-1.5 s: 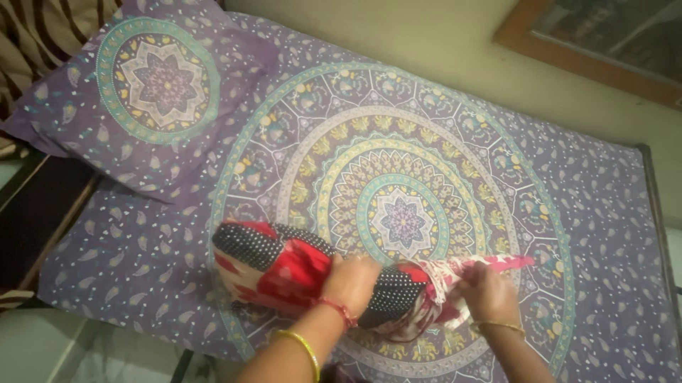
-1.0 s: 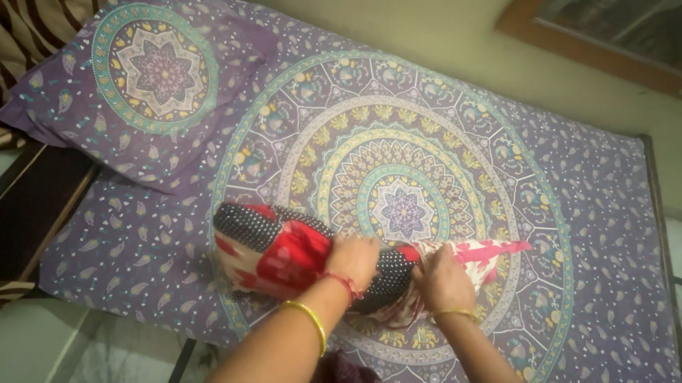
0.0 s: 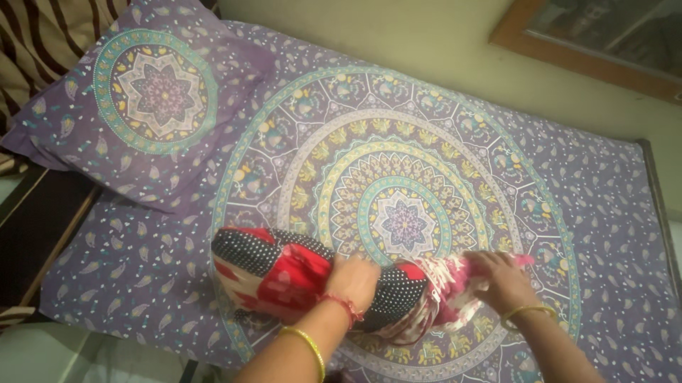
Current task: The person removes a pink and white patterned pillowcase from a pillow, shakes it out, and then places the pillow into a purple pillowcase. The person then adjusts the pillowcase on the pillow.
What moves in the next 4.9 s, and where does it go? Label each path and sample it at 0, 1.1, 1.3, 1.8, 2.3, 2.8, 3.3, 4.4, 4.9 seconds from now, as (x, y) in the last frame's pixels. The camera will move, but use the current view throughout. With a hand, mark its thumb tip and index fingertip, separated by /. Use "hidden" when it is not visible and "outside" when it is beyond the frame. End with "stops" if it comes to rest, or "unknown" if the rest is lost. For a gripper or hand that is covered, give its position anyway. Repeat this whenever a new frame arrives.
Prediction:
pink and white patterned pillowcase: (448, 296) (441, 306) (434, 300) (421, 295) (418, 293) (417, 297) (412, 266) (402, 166) (329, 191)
red and black patchwork pillow: (318, 279) (319, 277) (307, 259) (300, 247) (302, 249) (304, 252) (292, 242) (383, 282) (400, 292)
left hand: (369, 278)/(371, 279) (364, 275)/(368, 264) (379, 297)/(386, 246) (413, 251)/(423, 240) (403, 259)/(428, 250) (401, 266)/(423, 256) (401, 201)/(414, 193) (247, 49)/(256, 68) (491, 196)/(455, 118)
right hand: (470, 296)/(463, 256) (473, 312)/(480, 298) (461, 300)/(464, 290) (429, 257)/(437, 251) (461, 328)/(467, 316) (449, 313)/(446, 289) (459, 270)/(454, 250) (572, 134)/(545, 118) (490, 163)/(472, 157)

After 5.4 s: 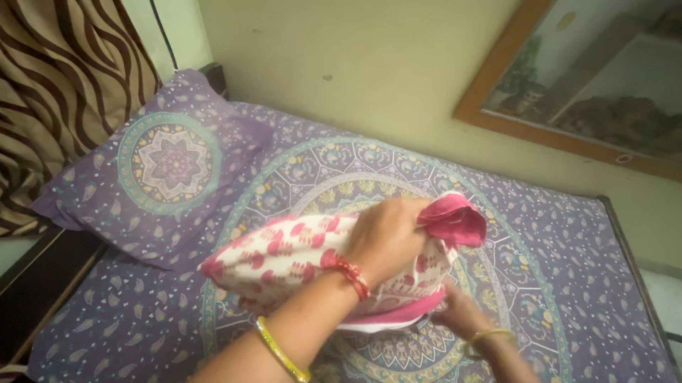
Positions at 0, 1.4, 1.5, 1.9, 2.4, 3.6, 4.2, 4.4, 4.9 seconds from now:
pink and white patterned pillowcase: (325, 261) (339, 238) (341, 233) (341, 230) (346, 228) (390, 245) (403, 272) (396, 256) (400, 257)
red and black patchwork pillow: hidden (377, 338) (383, 335) (383, 332) (388, 325) (379, 324) (363, 322) (341, 313) (343, 313)
left hand: (421, 225)/(431, 222) (426, 173)/(438, 173) (423, 166)/(434, 169) (427, 157)/(430, 159) (432, 162)/(440, 158) (290, 164)/(297, 165) (404, 143)/(401, 153) (374, 189)/(366, 157) (329, 269)/(330, 257)
right hand: (427, 316)/(425, 280) (410, 324)/(410, 315) (405, 328)/(408, 313) (419, 303)/(426, 275) (472, 216)/(452, 215) (520, 208)/(501, 214) (360, 216)/(369, 185) (378, 190)/(378, 188) (400, 196)/(395, 195)

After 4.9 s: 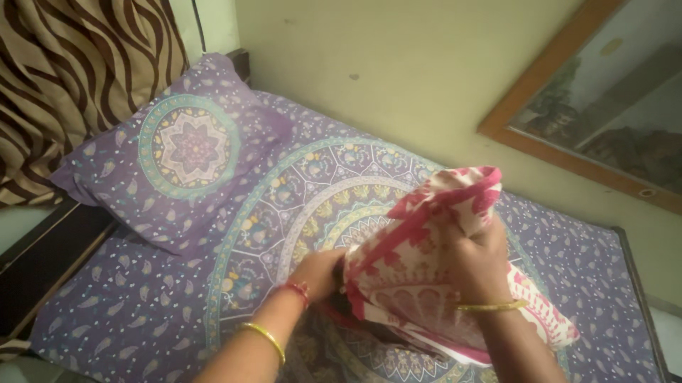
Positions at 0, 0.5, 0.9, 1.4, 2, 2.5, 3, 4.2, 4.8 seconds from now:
pink and white patterned pillowcase: (432, 271) (455, 266) (478, 267) (465, 258) (446, 243) (421, 240) (352, 258) (349, 231) (354, 227)
red and black patchwork pillow: (357, 319) (365, 322) (361, 316) (356, 309) (383, 323) (382, 326) (405, 328) (377, 317) (380, 321)
left hand: (347, 273)/(349, 261) (354, 287)/(349, 275) (343, 295)/(356, 263) (379, 248)/(382, 205) (419, 172)/(421, 166) (393, 164)/(373, 145) (488, 231)/(474, 239) (474, 196)/(480, 189) (482, 184)/(488, 175)
right hand: (438, 210)/(432, 208) (509, 194)/(507, 188) (584, 190)/(601, 180) (528, 173)/(522, 170) (530, 256)/(530, 270) (528, 255)/(512, 254) (490, 235)/(479, 227) (394, 306)/(398, 294) (391, 317)/(396, 297)

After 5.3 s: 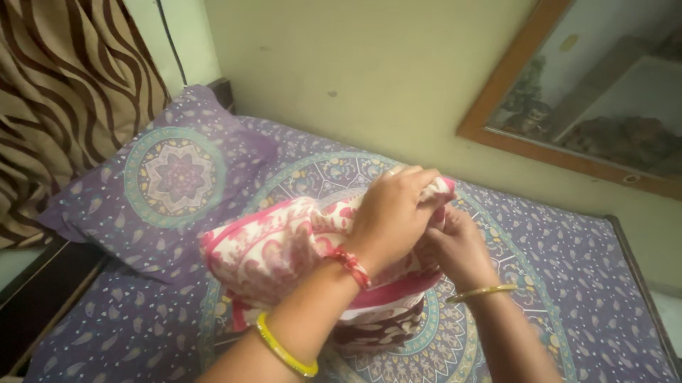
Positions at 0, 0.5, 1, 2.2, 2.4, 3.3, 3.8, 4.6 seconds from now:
pink and white patterned pillowcase: (314, 250) (367, 252) (377, 244) (399, 251) (407, 240) (400, 247) (406, 248) (351, 247)
red and black patchwork pillow: (375, 330) (368, 334) (363, 324) (365, 323) (367, 320) (383, 330) stops
left hand: (446, 195)/(439, 188) (299, 226)/(274, 222) (329, 172)/(330, 156) (345, 264)/(354, 251) (343, 272)/(350, 254) (383, 240)/(384, 230) (388, 204)/(377, 200) (473, 253)/(474, 237)
right hand: (415, 222)/(409, 221) (456, 216)/(445, 222) (426, 203)/(458, 175) (411, 190)/(406, 200) (452, 179)/(452, 175) (416, 187)/(401, 181) (503, 264)/(502, 279) (483, 259)/(487, 237)

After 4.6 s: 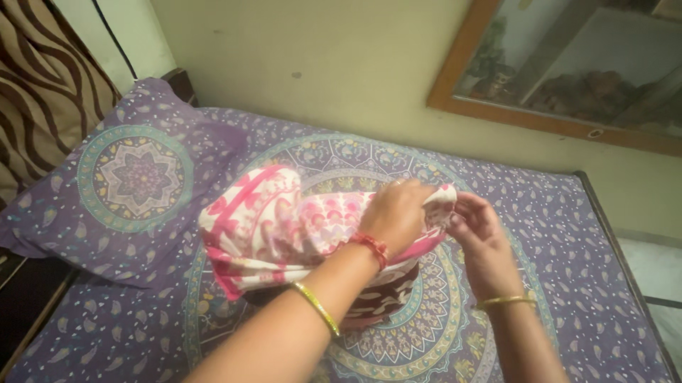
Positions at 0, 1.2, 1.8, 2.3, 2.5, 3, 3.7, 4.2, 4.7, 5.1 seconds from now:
pink and white patterned pillowcase: (320, 229) (398, 124) (349, 99) (398, 42) (369, 109) (299, 184) (299, 255) (327, 226) (325, 213) (328, 218)
red and black patchwork pillow: (373, 300) (377, 287) (340, 260) (343, 248) (342, 261) (252, 284) stops
left hand: (439, 219)/(440, 204) outside outside outside outside (282, 78)/(282, 84) (302, 203)/(259, 166) (300, 241)/(295, 211) (237, 179)/(239, 159) (269, 176)/(275, 173)
right hand: (451, 224)/(454, 202) (408, 308)/(422, 291) (364, 252)/(384, 182) (385, 226)/(405, 177) (365, 228)/(376, 204) (351, 209)/(359, 197) (350, 192)/(337, 195) (340, 192)/(347, 140) (392, 201)/(387, 199) (421, 169)/(383, 178)

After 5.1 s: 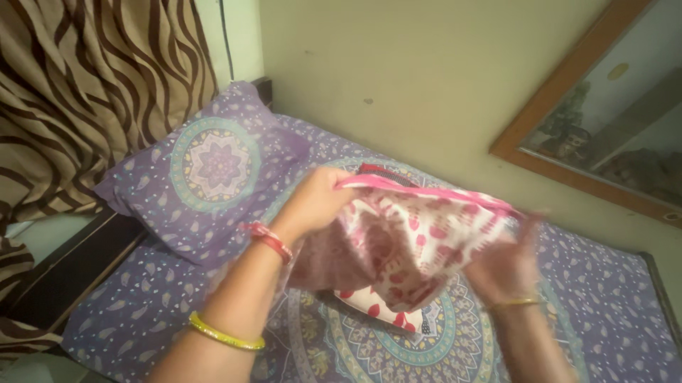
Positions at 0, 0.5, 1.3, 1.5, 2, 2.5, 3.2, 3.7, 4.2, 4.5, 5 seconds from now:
pink and white patterned pillowcase: (400, 239) (343, 232) (296, 247) (272, 223) (181, 277) (87, 346) outside outside outside stops
left hand: (358, 190)/(361, 188) (302, 158)/(309, 169) (144, 174)/(159, 182) (71, 196)/(92, 200) outside outside outside outside outside outside (106, 289)/(112, 282)
right hand: (500, 214)/(457, 214) (416, 252)/(404, 245) (391, 279)/(395, 277) (377, 219)/(364, 220) (263, 221)/(242, 219) (105, 325)/(109, 317) outside outside outside outside (165, 269)/(165, 266)

